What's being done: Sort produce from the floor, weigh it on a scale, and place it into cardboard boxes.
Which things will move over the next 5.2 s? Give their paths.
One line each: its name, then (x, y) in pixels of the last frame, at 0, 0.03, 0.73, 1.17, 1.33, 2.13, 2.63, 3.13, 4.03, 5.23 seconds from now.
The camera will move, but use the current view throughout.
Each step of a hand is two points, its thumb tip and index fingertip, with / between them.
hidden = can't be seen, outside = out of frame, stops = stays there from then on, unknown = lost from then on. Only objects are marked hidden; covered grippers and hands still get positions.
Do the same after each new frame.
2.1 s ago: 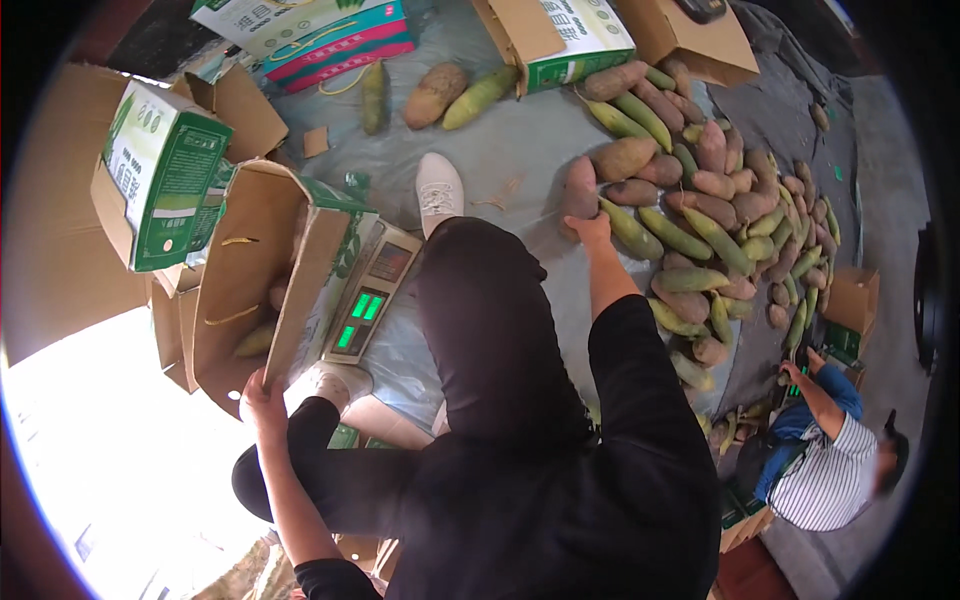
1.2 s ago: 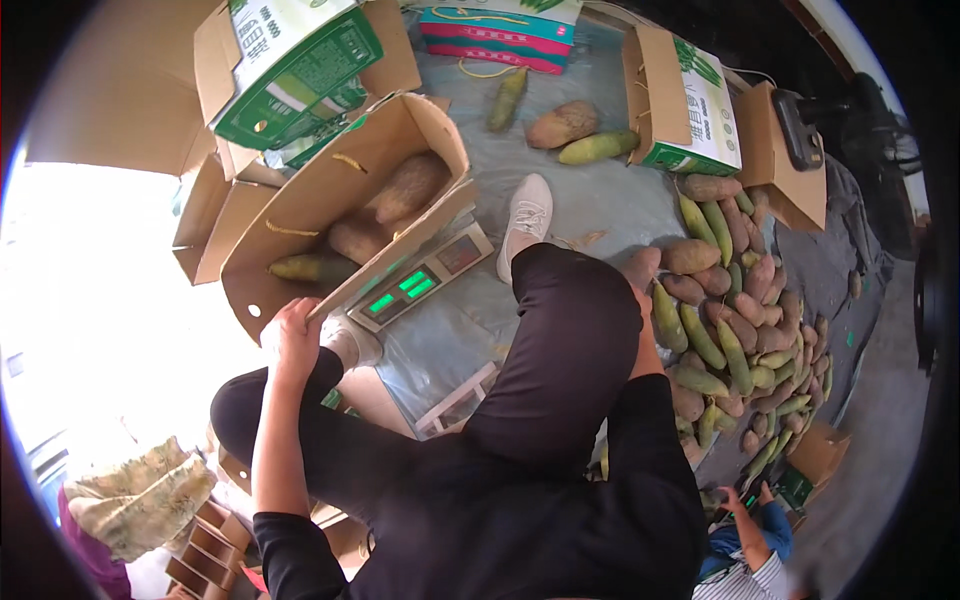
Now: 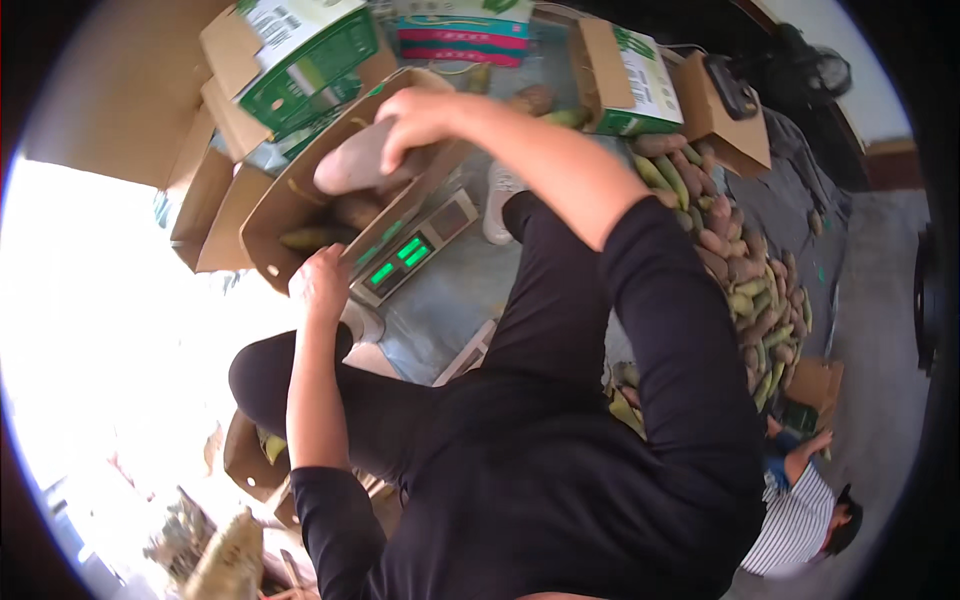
green and white cardboard box with yellow handles: (342, 198) (344, 203) (361, 191) (362, 188) (346, 193) (344, 186) (341, 188) (353, 188) (316, 207) (367, 193)
purple radish: (360, 159) (356, 170) hidden hidden hidden hidden hidden (414, 179) stops
green radish: hidden hidden hidden hidden (632, 373) (635, 378) (629, 383) (628, 341) (351, 144) (344, 217)
left hand: (339, 267)/(340, 257) (338, 267)/(341, 257) (333, 270)/(330, 258) (332, 267)/(331, 254) (318, 271)/(314, 260) (318, 267)/(313, 255) (317, 277)/(313, 261) (335, 273)/(335, 264) (339, 271)/(338, 260) (330, 270)/(329, 256)
right hand: (393, 169)/(385, 134) (386, 179)/(379, 142) (556, 121)/(550, 100) (621, 311)/(621, 311) (587, 365)/(590, 365) (608, 374)/(618, 361) (604, 358)/(617, 358) (617, 337)/(622, 329) (370, 203)/(358, 152) (594, 283)/(598, 273)

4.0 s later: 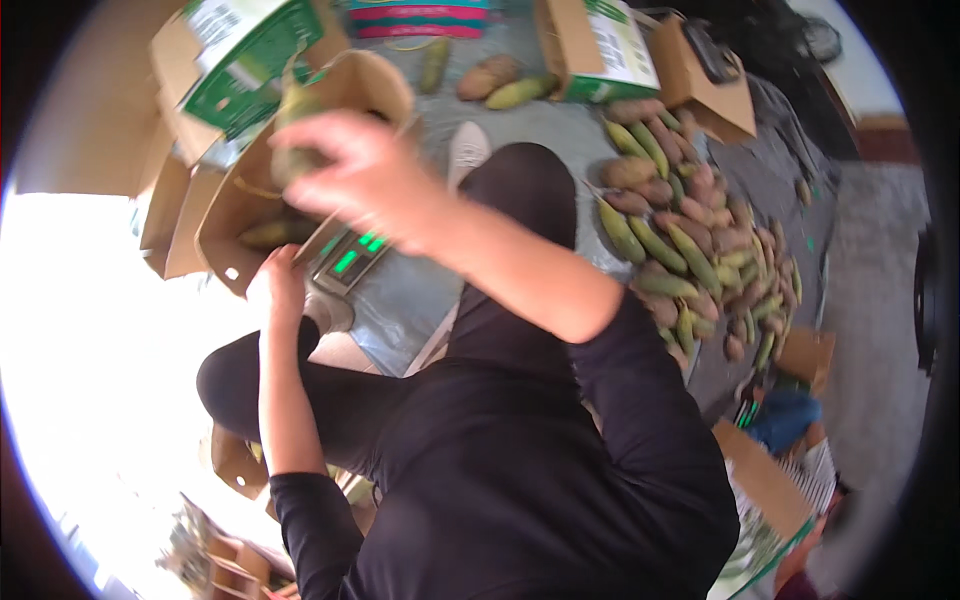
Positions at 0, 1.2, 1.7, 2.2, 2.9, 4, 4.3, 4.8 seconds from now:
green and white cardboard box with yellow handles: (273, 198) (326, 179) (315, 179) (311, 171) (306, 175) stops
green radish: (297, 132) (305, 202) stops
green radish: (665, 283) (665, 283) (672, 292) (664, 285) (627, 194) (346, 155) stops
right hand: (298, 198)/(289, 144) (573, 258)/(577, 248) (630, 282)/(653, 275) (635, 270)/(645, 268) (650, 192)/(646, 187) (377, 77)/(372, 77) (567, 84)/(548, 76) (536, 291)/(533, 288)

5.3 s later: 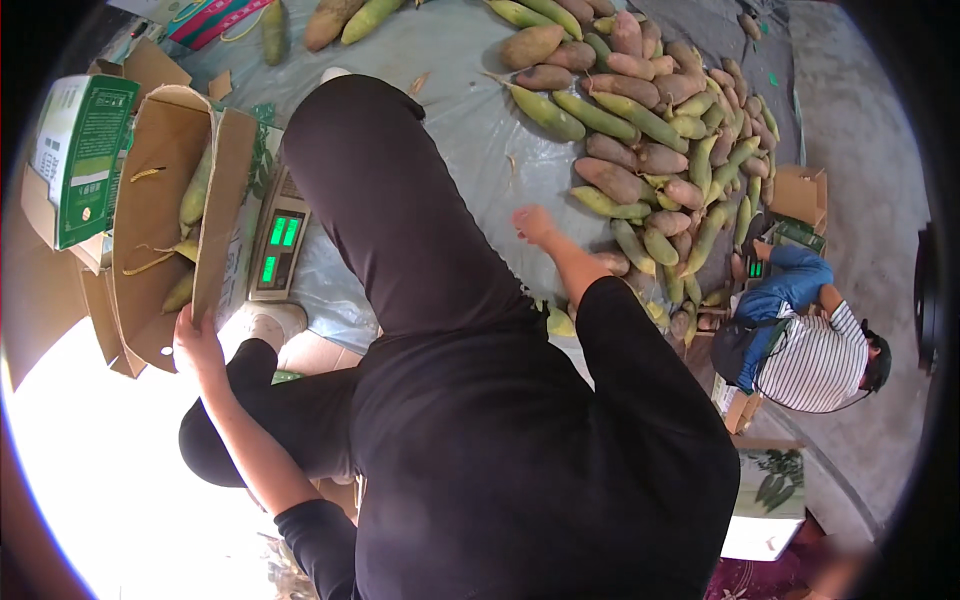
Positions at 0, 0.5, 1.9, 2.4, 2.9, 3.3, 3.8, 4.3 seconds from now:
green and white cardboard box with yellow handles: (187, 225) (200, 213) (187, 227) (192, 215) (184, 219) (175, 228) (170, 235) (178, 237)
green radish: hidden hidden (580, 289) (584, 288) (575, 275) (530, 156) (191, 61) (203, 270)
right hand: (510, 222)/(509, 221) (590, 255)/(588, 246) (538, 318)/(522, 293) (536, 310)/(533, 299) (551, 285)/(546, 271) (522, 178)/(523, 148) (231, 30)/outside (196, 137)/(186, 102)

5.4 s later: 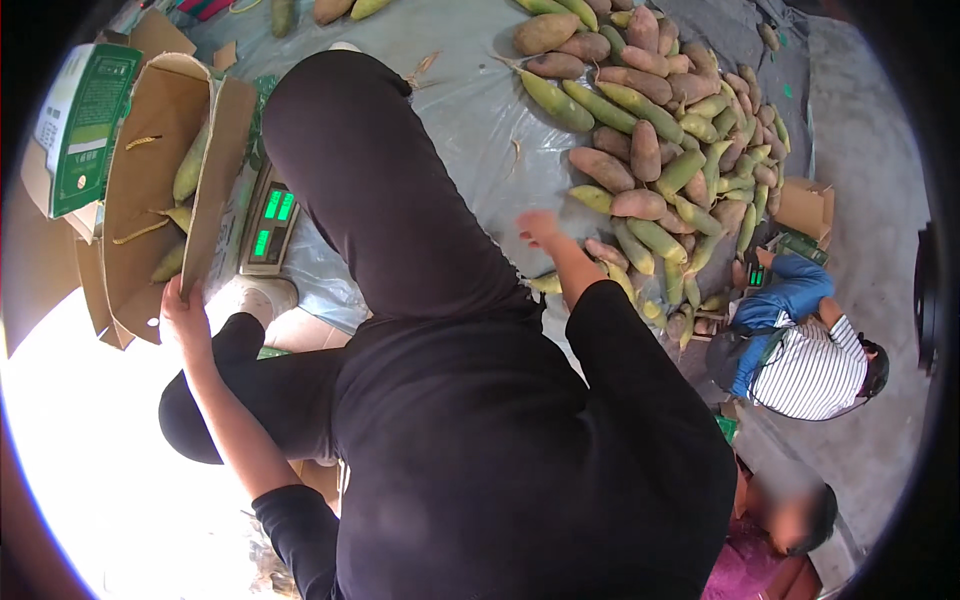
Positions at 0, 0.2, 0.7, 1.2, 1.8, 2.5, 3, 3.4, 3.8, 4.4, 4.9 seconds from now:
green and white cardboard box with yellow handles: (177, 195) (180, 194) (190, 183) (188, 182) (193, 171) (195, 175) (209, 149) (191, 185) (189, 187) (189, 187) (179, 195)
purple radish: (639, 204) (639, 204) (644, 210) (634, 197) outside (214, 184) stops
left hand: (193, 284)/(183, 274) (195, 282)/(185, 271) (201, 278)/(194, 265) (203, 279)/(199, 268) (209, 274)/(203, 266) (206, 276)/(204, 265) (212, 253)/(207, 244) (183, 294)/(172, 281) (154, 324)/(142, 311) (129, 329)/(119, 317) (147, 306)/(145, 302)
right hand: (516, 222)/(517, 218) (563, 199)/(564, 199) (606, 217)/(611, 210) (632, 188)/(617, 192) outside/(394, 3) (171, 117)/(185, 93) (524, 112)/(521, 111) (511, 190)/(503, 196) (500, 186)/(489, 191) (458, 19)/outside (211, 49)/(216, 29)

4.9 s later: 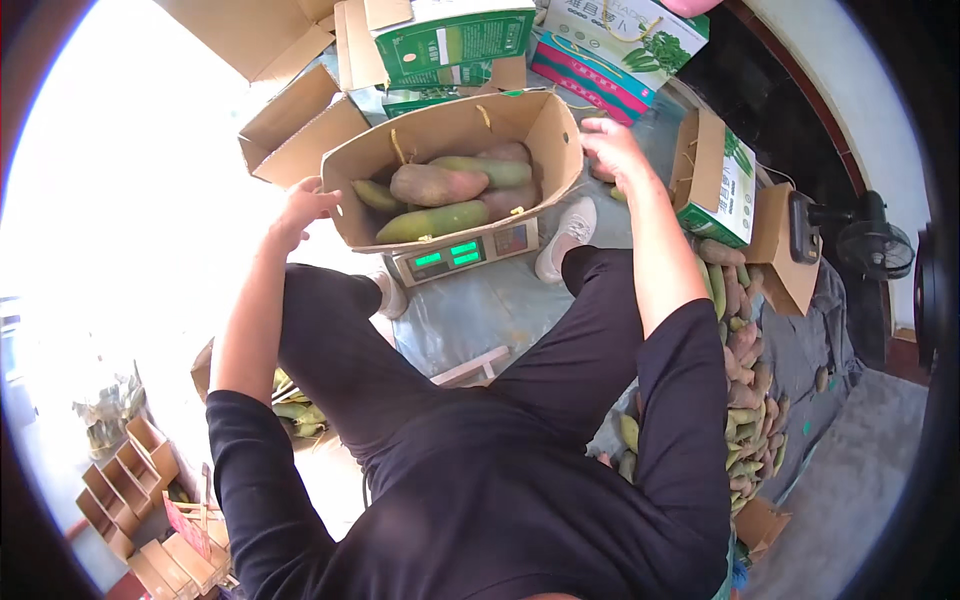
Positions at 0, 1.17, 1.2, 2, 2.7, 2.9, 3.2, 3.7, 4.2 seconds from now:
green and white cardboard box with yellow handles: (450, 172) (418, 173) (402, 175) (249, 279) (254, 278) (219, 271) stops
left hand: (340, 193)/(328, 185) (308, 207)/(306, 201) (299, 208)/(297, 203) (214, 317)/(207, 320) (213, 328)/(195, 333) (216, 313)/(206, 311) (260, 271)/(259, 254) (340, 220)/(338, 201) (340, 218)/(335, 207)
right hand: (578, 136)/(583, 123) (528, 123)/(522, 114) (515, 122)/(510, 113) (294, 248)/(306, 230) (447, 196)/(444, 185) (482, 199)/(479, 187) (512, 208)/(510, 189) (696, 137)/(692, 127) (749, 233)/(761, 234)

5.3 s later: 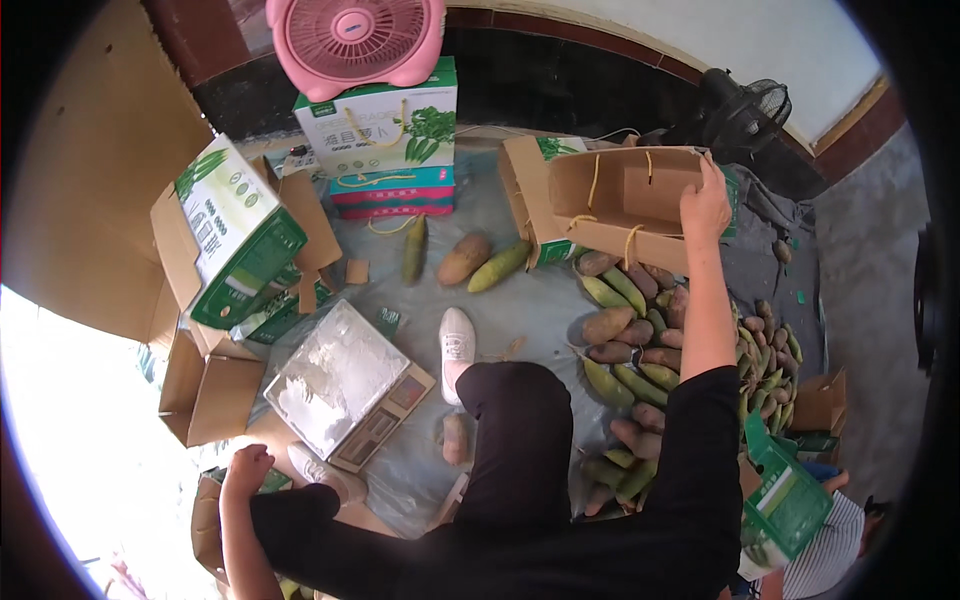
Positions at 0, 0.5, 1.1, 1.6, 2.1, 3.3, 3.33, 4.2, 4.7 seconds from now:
green and white cardboard box with yellow handles: (630, 207) (523, 225) (314, 397) (298, 391) (303, 395) (306, 378) (304, 380) (306, 386) (304, 389)
purple radish: hidden hidden (462, 475) (462, 475) hidden (497, 431) (496, 431) (536, 406) (479, 295)
left hand: (269, 459)/(264, 457) (272, 471)/(265, 458) (235, 466)/(226, 452) (250, 468)/(236, 449) (273, 474)/(272, 465) (282, 462)/(275, 451) (284, 462)/(277, 451) (295, 464)/(294, 452) (291, 463)/(296, 448)
right hand: (702, 184)/(704, 157) (641, 146)/(615, 115) (357, 289)/(342, 260) (388, 337)/(365, 322) (393, 334)/(382, 320) (499, 425)/(518, 407) (497, 425)/(517, 407) (524, 419)/(540, 398) (501, 314)/(536, 257)

